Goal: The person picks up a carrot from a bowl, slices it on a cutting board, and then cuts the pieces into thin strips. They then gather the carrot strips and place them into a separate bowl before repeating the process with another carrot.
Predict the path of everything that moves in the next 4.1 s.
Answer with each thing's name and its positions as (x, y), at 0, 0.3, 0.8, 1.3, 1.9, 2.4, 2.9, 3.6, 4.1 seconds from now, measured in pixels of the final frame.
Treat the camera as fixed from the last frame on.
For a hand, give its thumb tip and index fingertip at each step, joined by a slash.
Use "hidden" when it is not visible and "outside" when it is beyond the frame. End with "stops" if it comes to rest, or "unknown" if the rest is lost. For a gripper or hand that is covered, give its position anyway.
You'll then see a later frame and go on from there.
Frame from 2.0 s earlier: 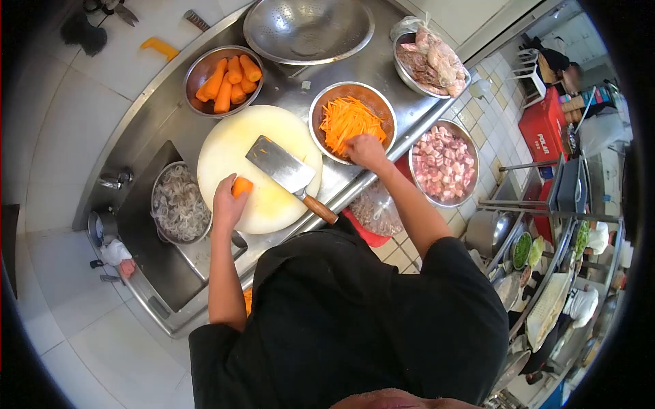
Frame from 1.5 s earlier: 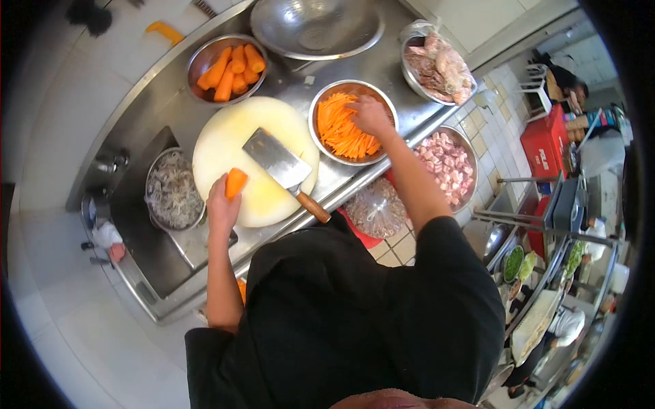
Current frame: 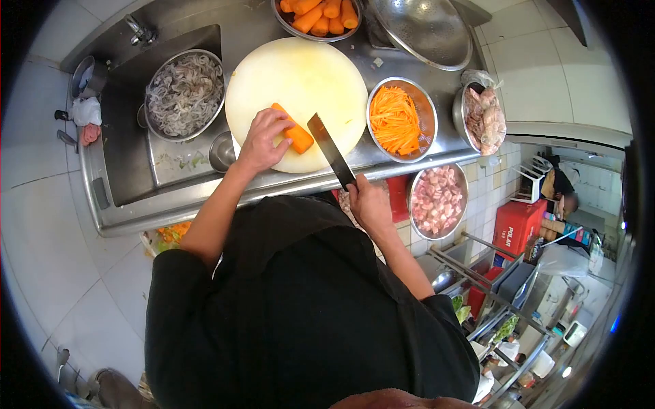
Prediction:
peeled carrot: (293, 130) (292, 131) (300, 135) (295, 131) (348, 113) (348, 113) (348, 113) (342, 124) (305, 136)
cleaver with wooden handle: (332, 151) (331, 152) (334, 152) (331, 149) (386, 157) (396, 179) (382, 163) (383, 160) (337, 155)
left hand: (287, 142)/(291, 125) (285, 146)/(296, 127) (290, 147)/(302, 128) (302, 144)/(300, 135) (392, 125)/(389, 111) (372, 103)/(375, 96) (343, 119)/(341, 117) (313, 107)/(324, 99) (288, 134)/(296, 119)
right hand: (349, 186)/(357, 187) (348, 188)/(356, 188) (349, 187)/(357, 186) (351, 182)/(359, 182) (391, 195)/(394, 194) (393, 214)/(394, 215) (383, 198)/(385, 197) (384, 195)/(386, 193) (353, 190)/(364, 192)

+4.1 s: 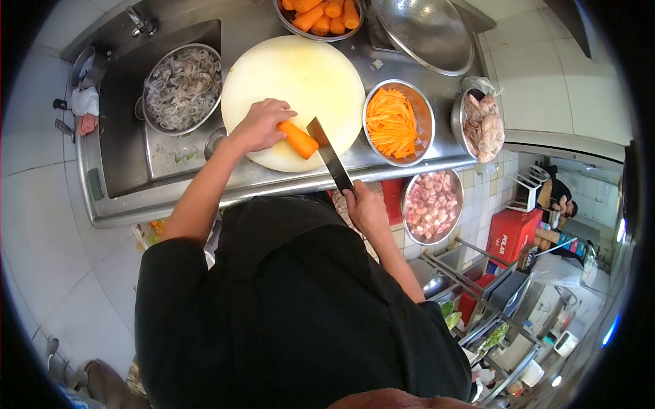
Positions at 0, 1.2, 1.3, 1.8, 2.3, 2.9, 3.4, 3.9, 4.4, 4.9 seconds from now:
peeled carrot: (295, 136) (274, 131) (274, 129) (278, 127) (275, 125) (281, 129) (277, 126) (275, 125) (277, 131) (271, 131)
cleaver with wooden handle: (331, 155) (318, 147) (319, 147) (306, 133) (311, 141) (315, 144) (298, 128) (314, 149) (300, 128) (302, 128)
left hand: (282, 132)/(291, 118) (294, 146)/(295, 133) (294, 145)/(296, 133) (296, 146)/(296, 134) (296, 145)/(296, 132) (296, 145)/(295, 134) (296, 145)/(296, 132) (296, 145)/(295, 132) (296, 145)/(295, 132) (291, 142)/(292, 129)
right hand: (346, 192)/(357, 194) (351, 184)/(354, 183) (352, 185)/(354, 184) (334, 168)/(338, 167) (339, 181)/(343, 179) (340, 182)/(347, 185) (323, 167)/(326, 165) (337, 191)/(342, 193) (321, 170)/(324, 167) (321, 168)/(331, 172)

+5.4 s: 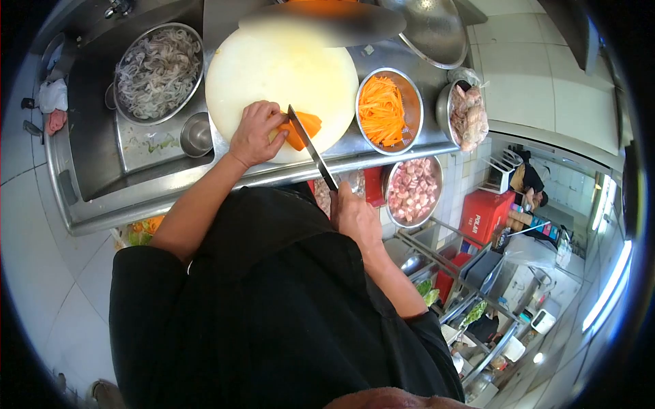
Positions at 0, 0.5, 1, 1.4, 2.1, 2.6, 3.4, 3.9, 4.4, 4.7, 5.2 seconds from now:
cleaver with wooden handle: (312, 147) (299, 127) (309, 147) (301, 131) (294, 127) (307, 148) (305, 144) (297, 131) (299, 140) (294, 131) (301, 139)
right hand: (339, 196)/(342, 200) (318, 171)/(324, 173) (328, 194)/(334, 195) (317, 172)/(325, 174) (308, 169)/(316, 172) (323, 195)/(331, 197) (321, 192)/(330, 194) (310, 172)/(318, 176) (311, 183)/(319, 186) (305, 171)/(314, 175) (316, 184)/(325, 188)

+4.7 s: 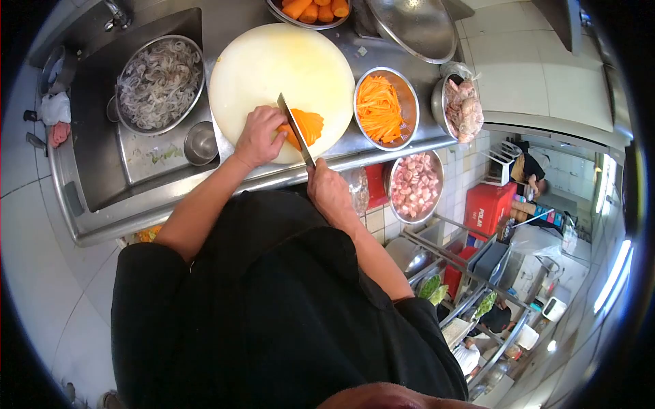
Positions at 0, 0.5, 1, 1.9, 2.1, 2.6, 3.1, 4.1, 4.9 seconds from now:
left hand: (285, 132)/(286, 120) (280, 129)/(281, 119) (280, 129)/(281, 119) (280, 130)/(281, 118) (277, 127)/(278, 117) stops
right hand: (310, 169)/(318, 172) (321, 180)/(330, 183) (316, 180)/(324, 182) (311, 173)/(319, 177) (310, 168)/(317, 171) (322, 182)/(332, 186) (312, 168)/(320, 171) (308, 167)/(317, 171) (306, 166)/(316, 170)

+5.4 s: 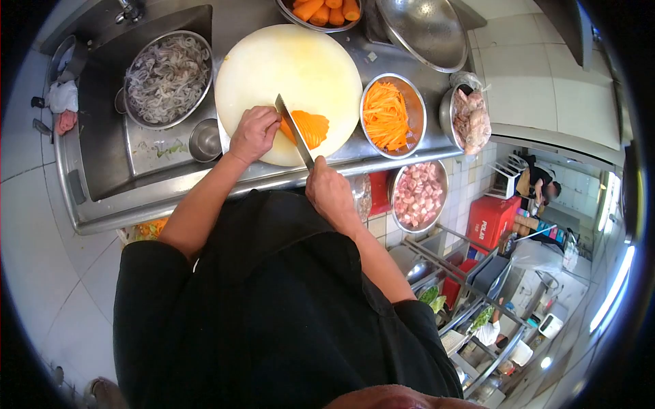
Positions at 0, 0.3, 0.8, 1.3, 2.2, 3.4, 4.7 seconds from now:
cleaver with wooden handle: (295, 132) (301, 133) (302, 140) (297, 136) (302, 140) (303, 139) (341, 98)
right hand: (314, 172)/(319, 171) (327, 174)/(329, 173) (326, 183)/(329, 184) (315, 174)/(320, 177) (330, 181)/(332, 182) (324, 178)/(330, 182) (355, 140)/(365, 136)

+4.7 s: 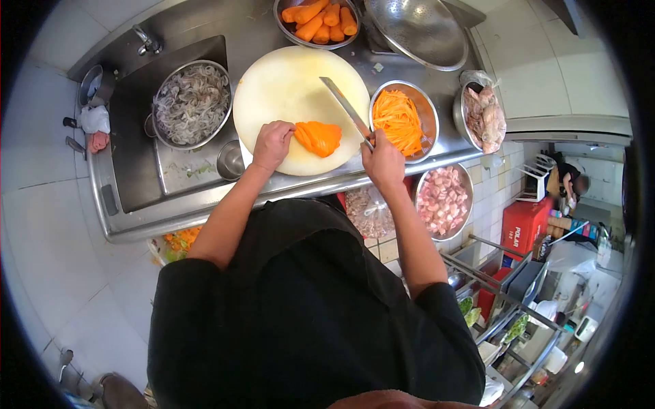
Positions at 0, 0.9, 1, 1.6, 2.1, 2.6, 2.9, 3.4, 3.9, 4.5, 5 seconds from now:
peeled carrot: (317, 137) (329, 140) (328, 140) (317, 139) (323, 142) (311, 143) (307, 143) (300, 142) (300, 141) (312, 139) (307, 140)
cleaver with wooden handle: (346, 107) (330, 99) (330, 99) (330, 99) (330, 99) (330, 99) (328, 98) (340, 120) (356, 145) (350, 149) (348, 158)
left hand: (290, 132)/(292, 128) (332, 159)/(331, 121) (327, 157)/(330, 123) (311, 146)/(306, 111) (325, 156)/(318, 123) (295, 118)/(287, 85) (271, 155)/(272, 138) (279, 151)/(279, 139) (294, 159)/(296, 152) (327, 155)/(329, 146) (328, 152)/(334, 142)
right hand: (364, 146)/(374, 141) (333, 144)/(334, 127) (335, 147)/(335, 131) (337, 152)/(340, 133) (331, 155)/(335, 138) (354, 146)/(359, 129) (369, 139)/(370, 128) (363, 166)/(374, 166) (356, 197)/(361, 186) (375, 182)/(369, 189) (374, 190)/(369, 191)

